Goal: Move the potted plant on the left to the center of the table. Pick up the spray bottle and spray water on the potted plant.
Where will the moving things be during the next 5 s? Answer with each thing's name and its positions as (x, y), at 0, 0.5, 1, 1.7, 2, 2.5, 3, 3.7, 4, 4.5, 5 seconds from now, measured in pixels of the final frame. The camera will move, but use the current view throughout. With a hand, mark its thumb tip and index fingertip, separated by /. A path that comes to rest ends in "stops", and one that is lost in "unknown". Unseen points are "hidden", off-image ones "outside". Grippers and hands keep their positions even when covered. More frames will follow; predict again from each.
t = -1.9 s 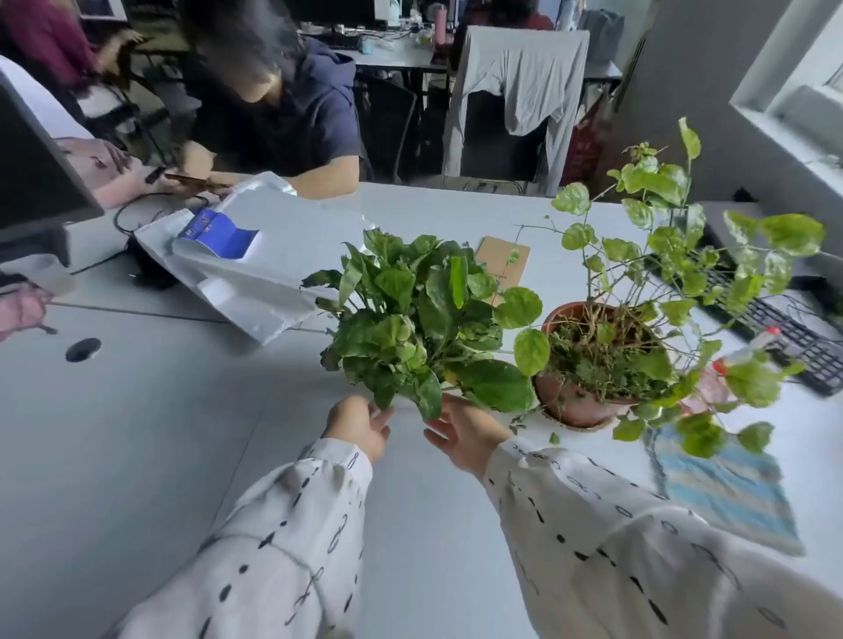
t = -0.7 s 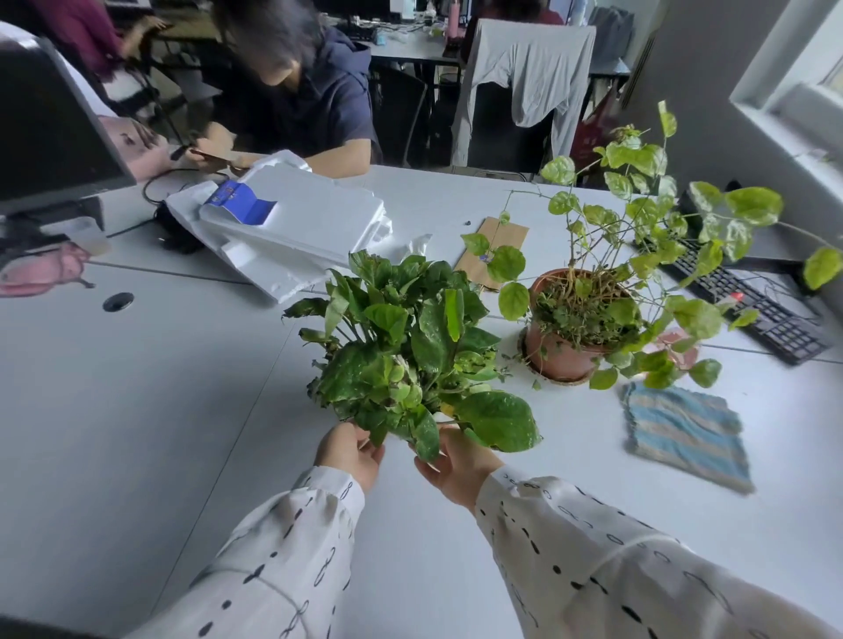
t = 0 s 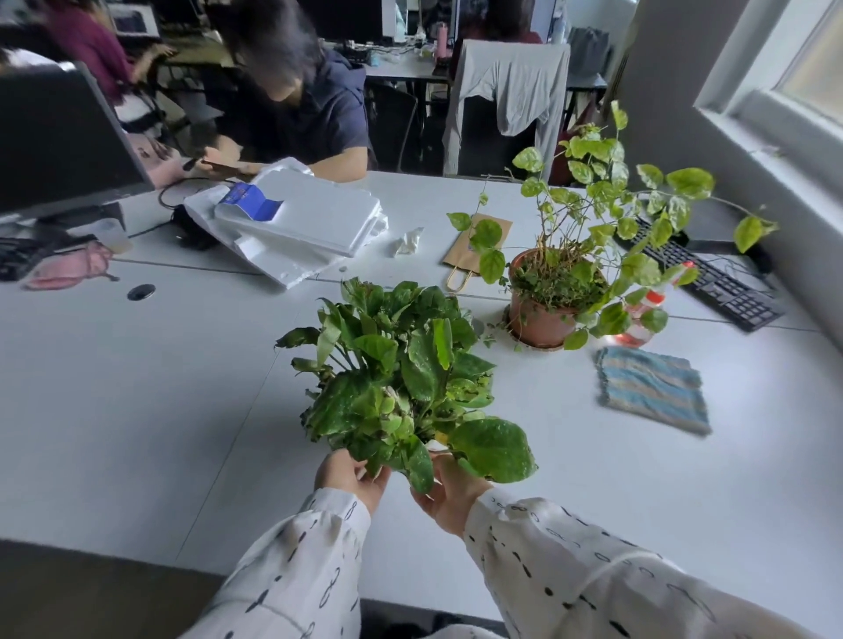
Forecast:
pink spray bottle with white and red nozzle: (643, 316) (643, 316) (643, 316) (649, 312) (645, 313) (684, 349) (649, 457) (587, 509) (587, 533) (526, 526) (535, 504)
left hand: (364, 471)/(368, 446) (393, 502)/(406, 496) (578, 451)/(581, 447) (653, 329)/(661, 337) (656, 333)/(650, 342) (679, 380)/(666, 357) (676, 497)/(615, 438) (626, 571)/(584, 487) (531, 579)/(510, 501) (391, 530)/(387, 510) (389, 519)/(397, 499)
right hand: (419, 464)/(419, 460) (448, 480)/(445, 476) (594, 452)/(593, 439) (652, 304)/(658, 301) (654, 301)/(649, 297) (689, 337)/(690, 329) (655, 442)/(647, 434) (555, 480)/(555, 405) (554, 485)/(528, 423) (491, 463)/(470, 438) (482, 437)/(476, 425)

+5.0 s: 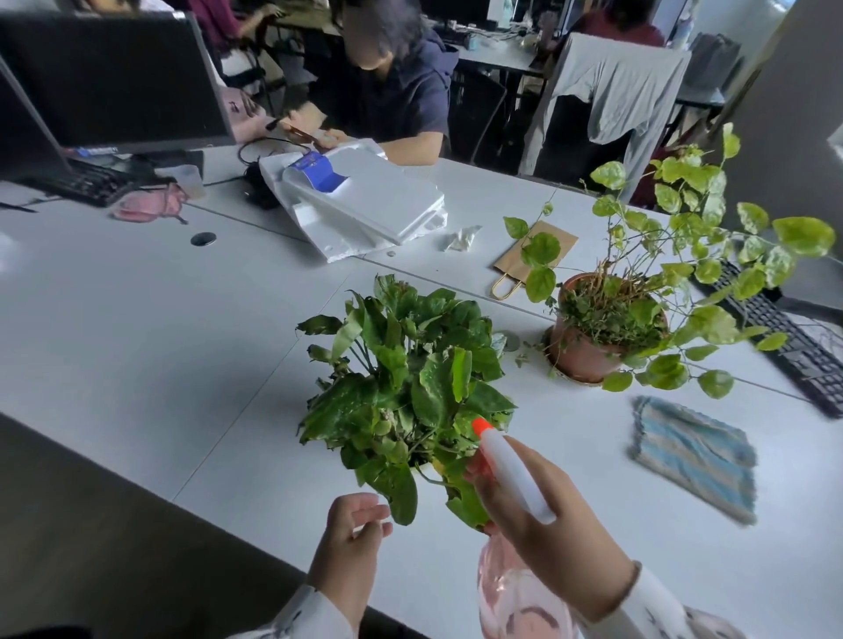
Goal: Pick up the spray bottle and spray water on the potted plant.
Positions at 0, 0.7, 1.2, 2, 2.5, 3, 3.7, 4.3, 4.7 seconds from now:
pink spray bottle with white and red nozzle: (522, 560) (586, 634) (555, 619) (399, 585) (335, 599) (304, 583) (303, 583) (340, 627) (320, 622)
left hand: (372, 522)/(384, 504) (371, 525)/(382, 496) (354, 510)/(366, 485) (308, 489)/(330, 473) (272, 485)/(297, 467) (266, 487)/(293, 470) (276, 484)/(299, 472) (288, 493)/(314, 482) (282, 488)/(308, 478)
right hand: (480, 472)/(477, 457) (524, 554)/(543, 569) (507, 504)/(519, 528) (388, 490)/(391, 480) (354, 487)/(359, 516) (328, 474)/(332, 510) (308, 484)/(320, 487) (365, 516)/(364, 549) (343, 499)/(340, 524)

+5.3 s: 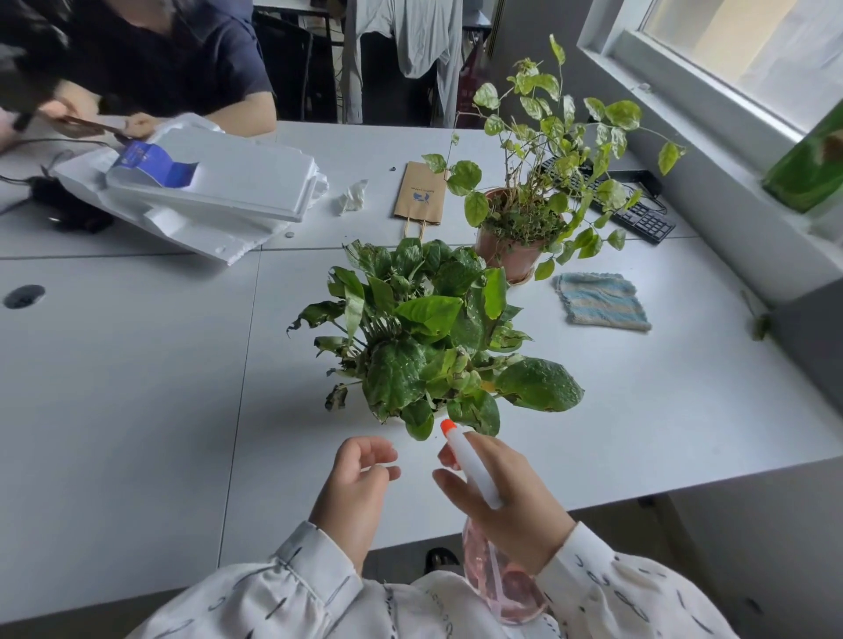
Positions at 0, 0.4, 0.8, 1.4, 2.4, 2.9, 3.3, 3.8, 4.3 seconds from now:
pink spray bottle with white and red nozzle: (495, 538) (460, 526) (455, 542) (436, 536) (343, 518) (319, 497) (325, 522) (325, 524) (375, 547)
left hand: (376, 479)/(396, 455) (363, 485)/(382, 458) (358, 484)/(375, 461) (351, 487)/(364, 465) (297, 445)/(321, 437) (271, 444)/(298, 431) (266, 447)/(296, 438) (269, 450)/(298, 443) (311, 376)/(359, 418)
right hand: (435, 468)/(440, 459) (426, 450)/(438, 468) (418, 482)/(423, 475) (401, 479)/(404, 466) (340, 447)/(347, 443) (324, 418)/(323, 433) (312, 447)/(324, 443) (325, 447)/(341, 442) (378, 474)/(387, 473)

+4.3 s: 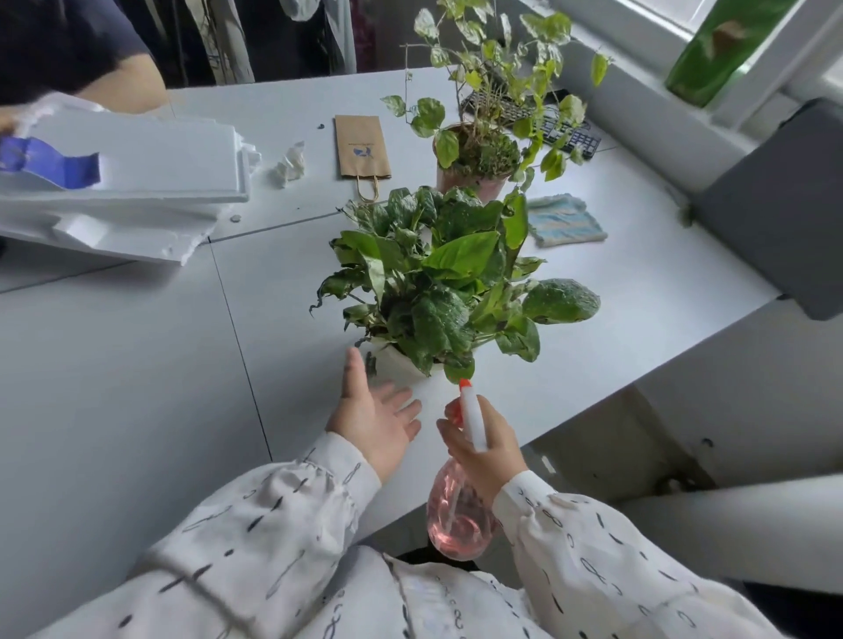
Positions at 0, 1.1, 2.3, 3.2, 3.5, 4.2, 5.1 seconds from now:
pink spray bottle with white and red nozzle: (462, 485) (516, 439) (493, 431) (515, 431) (523, 426) (515, 433) (436, 456)
left hand: (355, 348)/(400, 379) (512, 302)/(439, 291) (431, 251)/(457, 290) (424, 255)/(448, 298) (421, 258)/(448, 302) (430, 288)/(466, 305) (348, 335)/(366, 332)
right hand: (441, 422)/(449, 419) (473, 391)/(470, 384) (440, 386)/(442, 387) (466, 385)/(468, 385) (476, 380)/(482, 389) (468, 404)/(463, 389) (415, 413)/(408, 388)

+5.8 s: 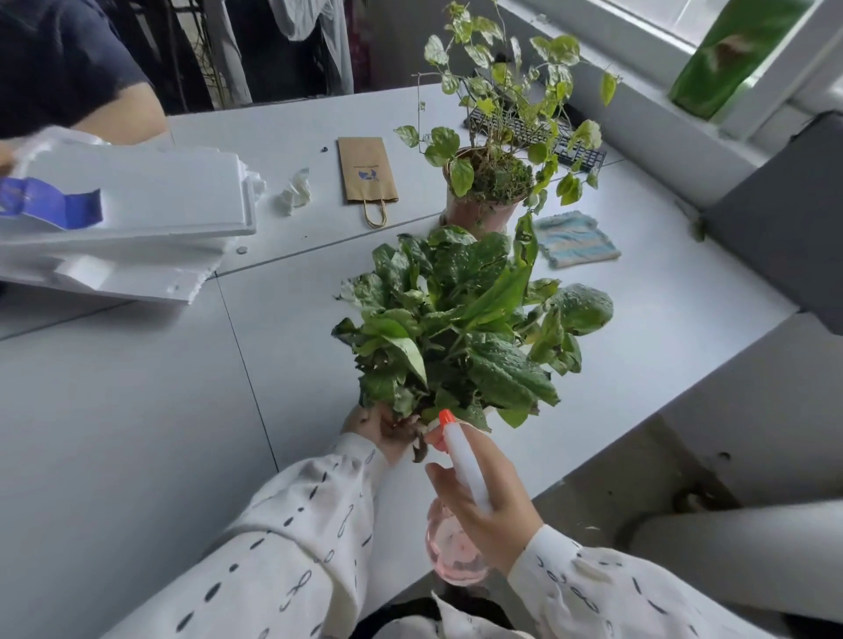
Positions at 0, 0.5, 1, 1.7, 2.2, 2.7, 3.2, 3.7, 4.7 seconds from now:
pink spray bottle with white and red nozzle: (458, 520) (536, 557) (558, 633) (581, 588) (587, 603) (527, 591) (465, 579) (416, 574) (421, 590)
left hand: (390, 409)/(398, 403) (437, 437)/(449, 432) (406, 468)/(420, 445) (405, 477)/(424, 454) (386, 462)/(413, 446) (361, 447)/(390, 435) (343, 453)/(374, 437) (332, 445)/(363, 431) (339, 453)/(375, 440)
right hand: (433, 460)/(431, 432) (506, 484)/(498, 466) (506, 515)/(526, 551) (524, 503)/(533, 517) (516, 515)/(513, 502) (469, 485)/(468, 489) (432, 457)/(441, 483) (384, 483)/(390, 468) (401, 500)/(405, 495)

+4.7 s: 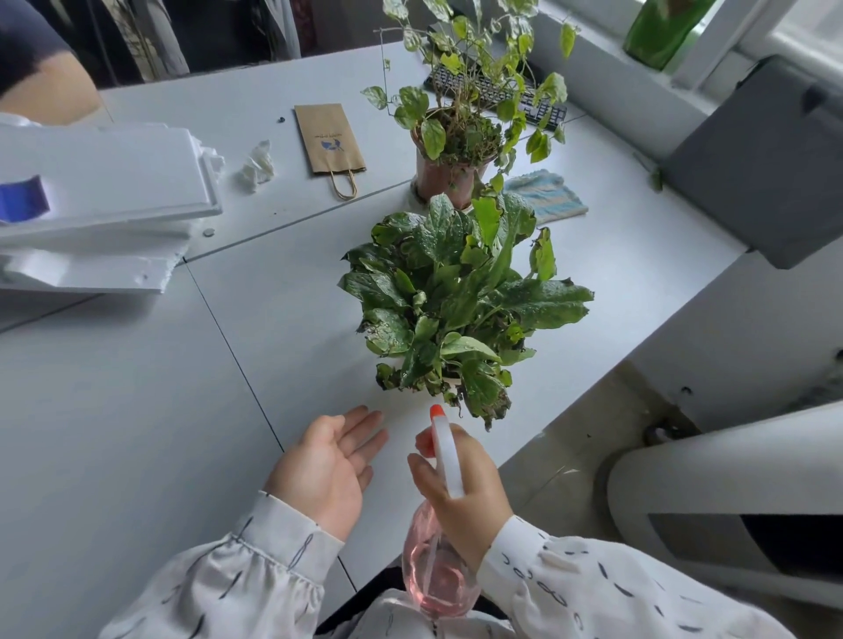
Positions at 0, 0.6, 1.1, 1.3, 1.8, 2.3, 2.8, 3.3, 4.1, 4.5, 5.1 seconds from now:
pink spray bottle with white and red nozzle: (440, 530) (407, 509) (390, 498) (399, 499) (444, 515) (480, 528) (445, 490) (438, 470) (433, 473) (440, 466) (444, 469)
left hand: (347, 418)/(379, 403) (325, 415)/(361, 399) (317, 419)/(352, 404) (320, 417)/(355, 403) (346, 358)/(393, 390) (447, 301)/(488, 311) (444, 279)/(485, 293) (444, 277)/(478, 299) (445, 275)/(484, 300) stops
right hand: (412, 453)/(414, 449) (381, 432)/(381, 420) (373, 413)/(375, 418) (379, 407)/(383, 402) (415, 449)/(412, 429) (466, 470)/(467, 446) (424, 417)/(428, 415) (427, 400)/(431, 401) (417, 404)/(420, 409) (428, 396)/(432, 404) (440, 400)/(441, 407)

